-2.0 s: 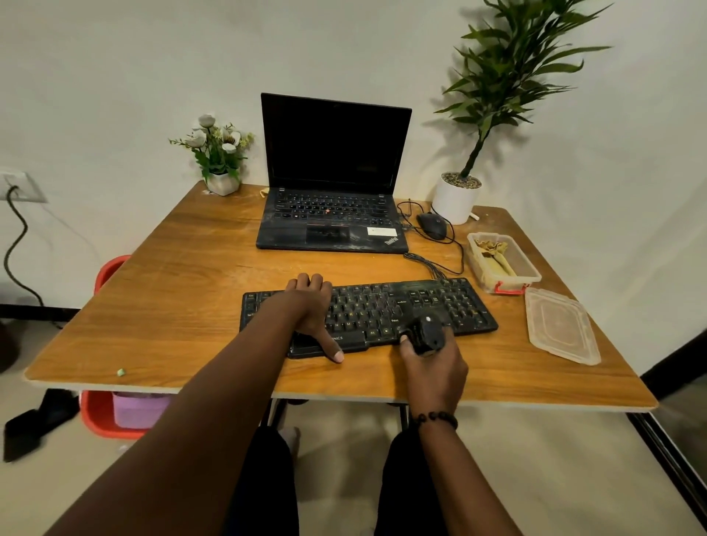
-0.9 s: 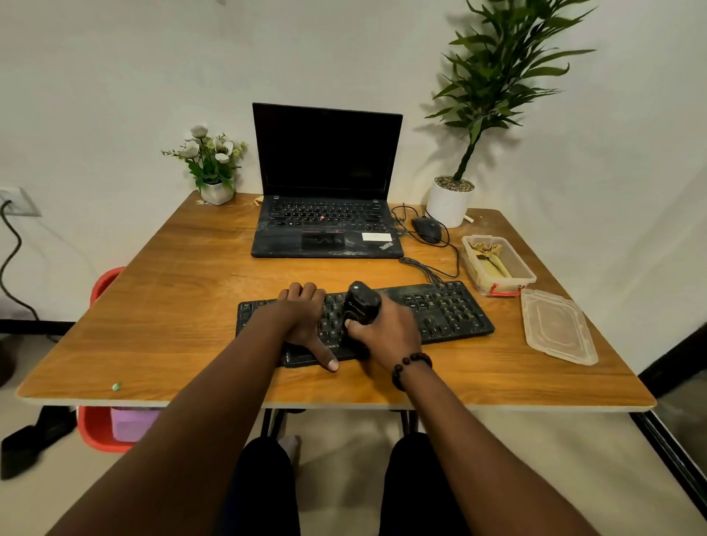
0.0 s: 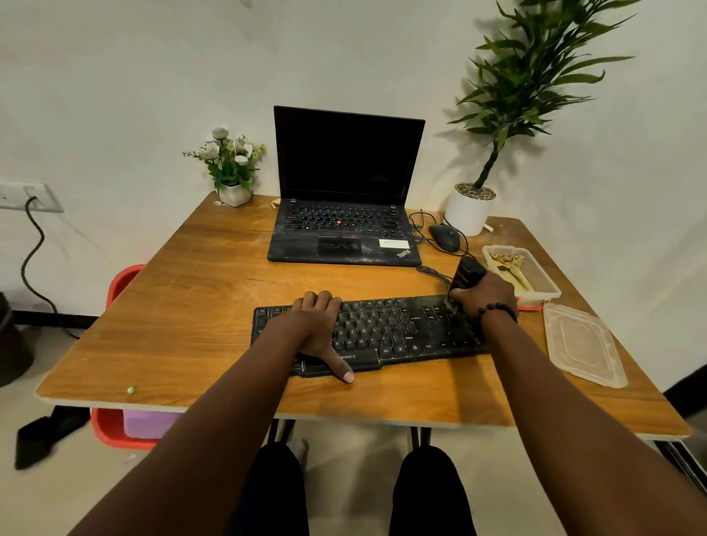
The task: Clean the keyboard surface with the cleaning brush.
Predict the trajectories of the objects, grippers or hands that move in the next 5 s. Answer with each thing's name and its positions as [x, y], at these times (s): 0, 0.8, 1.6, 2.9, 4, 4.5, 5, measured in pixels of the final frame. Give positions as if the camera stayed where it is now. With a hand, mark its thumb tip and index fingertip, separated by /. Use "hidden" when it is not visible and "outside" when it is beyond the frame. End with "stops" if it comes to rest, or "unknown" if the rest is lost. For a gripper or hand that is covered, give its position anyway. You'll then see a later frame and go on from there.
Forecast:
black cleaning brush: [465, 282] [460, 275] [470, 274] [471, 354] [456, 316] [420, 294] [485, 284]
left hand: [350, 379]/[340, 297] [408, 372]/[396, 296] [400, 375]/[393, 296] stops
right hand: [448, 290]/[473, 284] [447, 286]/[467, 272] [458, 286]/[473, 272] [448, 357]/[470, 346] [447, 332]/[451, 303] [406, 305]/[421, 285] [471, 295]/[490, 281]

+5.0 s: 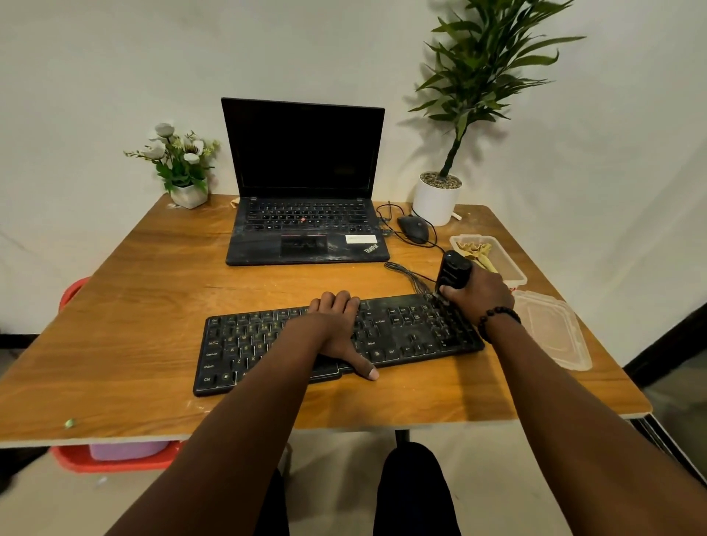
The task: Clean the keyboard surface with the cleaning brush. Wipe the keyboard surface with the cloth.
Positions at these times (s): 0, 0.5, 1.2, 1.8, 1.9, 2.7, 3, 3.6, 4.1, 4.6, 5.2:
black cleaning brush: [452, 276] [473, 315] [420, 352] [494, 370] [498, 369] stops
yellow cloth: [481, 256] [481, 256] [481, 256] [481, 256] [481, 256] [481, 256] [481, 256] [477, 256] [504, 242] [478, 263] [436, 307]
left hand: [372, 375]/[357, 295] [375, 374]/[358, 294] [375, 377]/[358, 293] [427, 345]/[411, 298] [429, 347]/[414, 303] [447, 312]/[455, 307] [467, 285]/[477, 279] [469, 283]/[482, 264] [466, 279]/[470, 257] [408, 366]/[386, 290] [390, 372]/[379, 295]
right hand: [439, 288]/[457, 272] [459, 326]/[481, 312] [404, 364]/[418, 343] [488, 361]/[503, 361] [495, 360]/[501, 365] [514, 307]/[509, 303] [506, 269]/[505, 263] [480, 276]/[488, 270] [514, 235]/[511, 226] [470, 279]/[475, 259] [415, 309]/[415, 285]

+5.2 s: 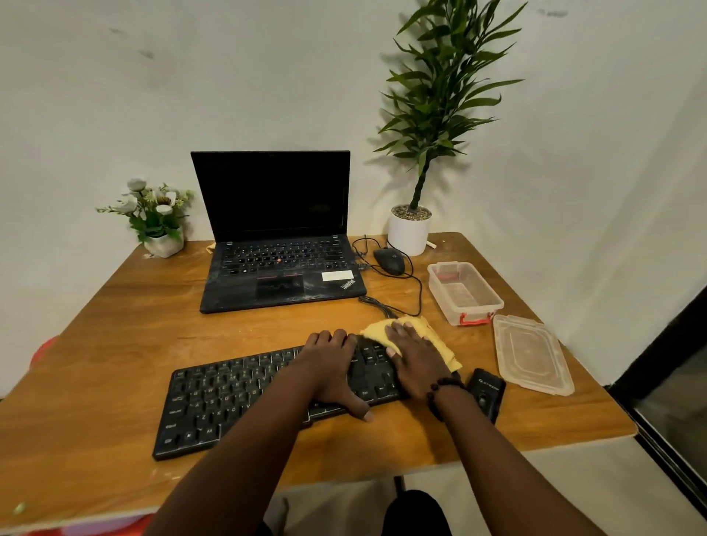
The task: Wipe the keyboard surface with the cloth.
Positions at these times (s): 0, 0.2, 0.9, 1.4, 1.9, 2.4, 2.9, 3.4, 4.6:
yellow cloth: [413, 340] [390, 345] [396, 328] [397, 361] [392, 364] [380, 365] [367, 349] [363, 352] [331, 370]
left hand: [370, 415]/[356, 332] [374, 413]/[355, 333] [370, 415]/[353, 331] [371, 415]/[349, 334] [347, 425]/[332, 335] [349, 427]/[330, 335] [322, 428]/[305, 340] [322, 427]/[306, 342] [303, 436]/[293, 345]
right hand: [392, 345]/[391, 320] [362, 355]/[362, 326] [414, 311]/[405, 307] [375, 374]/[373, 343] [385, 383]/[378, 359] [383, 373]/[380, 356] [345, 352]/[344, 335] [348, 357]/[341, 341] [313, 398]/[305, 362]

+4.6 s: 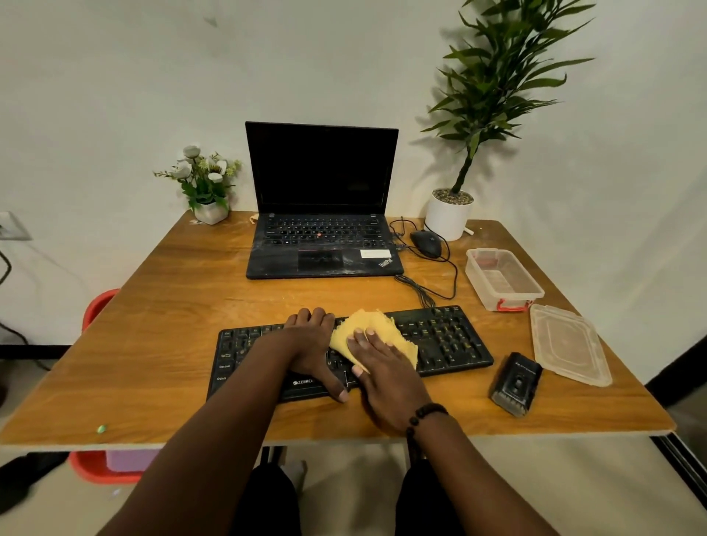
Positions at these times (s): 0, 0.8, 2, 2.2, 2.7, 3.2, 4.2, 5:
yellow cloth: [373, 339] [421, 348] [382, 313] [416, 292] [388, 332] [335, 359] [359, 332] [330, 297]
left hand: [346, 396]/[335, 315] [340, 405]/[330, 309] [316, 410]/[304, 314] [293, 412]/[281, 318] [293, 411]/[285, 322] [297, 412]/[286, 324] [252, 416]/[253, 324] [232, 419]/[226, 317]
right hand: [357, 363]/[350, 329] [450, 339]/[433, 331] [400, 310]/[392, 310] [406, 299]/[404, 297] [374, 335]/[376, 310] [315, 377]/[314, 340] [341, 338]/[345, 312] [321, 307]/[324, 295]

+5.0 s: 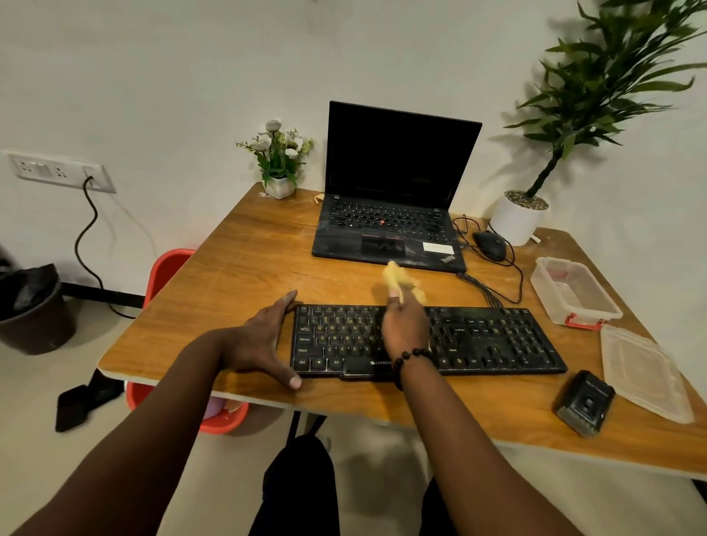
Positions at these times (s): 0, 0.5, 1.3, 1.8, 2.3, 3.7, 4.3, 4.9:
yellow cloth: [401, 284] [338, 311] [330, 351] [385, 365] [385, 371] [334, 312] [474, 396] [484, 404]
left hand: [299, 385]/[297, 288] [307, 383]/[293, 282] [301, 384]/[299, 288] [310, 385]/[300, 294] [314, 385]/[303, 296] [319, 385]/[299, 286] [323, 367]/[299, 291] [309, 299]/[287, 306]
right hand: [393, 293]/[394, 281] [308, 315]/[306, 295] [329, 392]/[299, 360] [361, 406]/[357, 374] [362, 415]/[356, 376] [353, 310]/[342, 298] [482, 370]/[480, 362] [537, 327]/[555, 336]

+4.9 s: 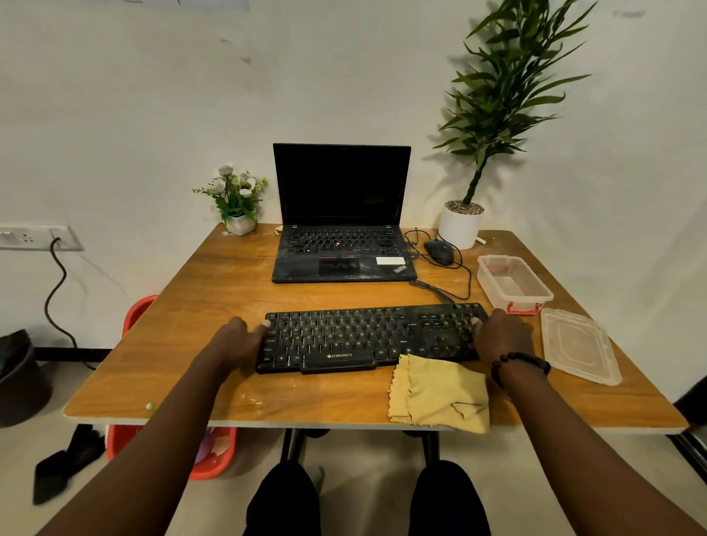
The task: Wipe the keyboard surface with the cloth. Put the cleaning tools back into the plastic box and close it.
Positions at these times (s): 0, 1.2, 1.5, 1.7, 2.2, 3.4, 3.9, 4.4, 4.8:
black wired keyboard: [376, 337] [349, 259] stops
yellow cloth: [440, 395] [440, 395] [440, 395] [440, 395] [440, 395] [450, 335] [472, 330] [491, 323] [547, 282]
left hand: [267, 321]/[249, 332] [248, 232]/[244, 261] [252, 248]/[252, 269] [251, 246]/[252, 267] [289, 273]/[281, 279] [427, 266]/[419, 287] [465, 332]/[458, 333] [466, 320]/[462, 330] [478, 292]/[477, 297]
right hand: [475, 317]/[493, 323] [437, 240]/[450, 255] [429, 240]/[439, 255] [426, 243]/[436, 258] [417, 324]/[424, 325] [465, 322]/[448, 305] [491, 319]/[476, 307] [510, 310]/[499, 299] [564, 268]/[560, 260]

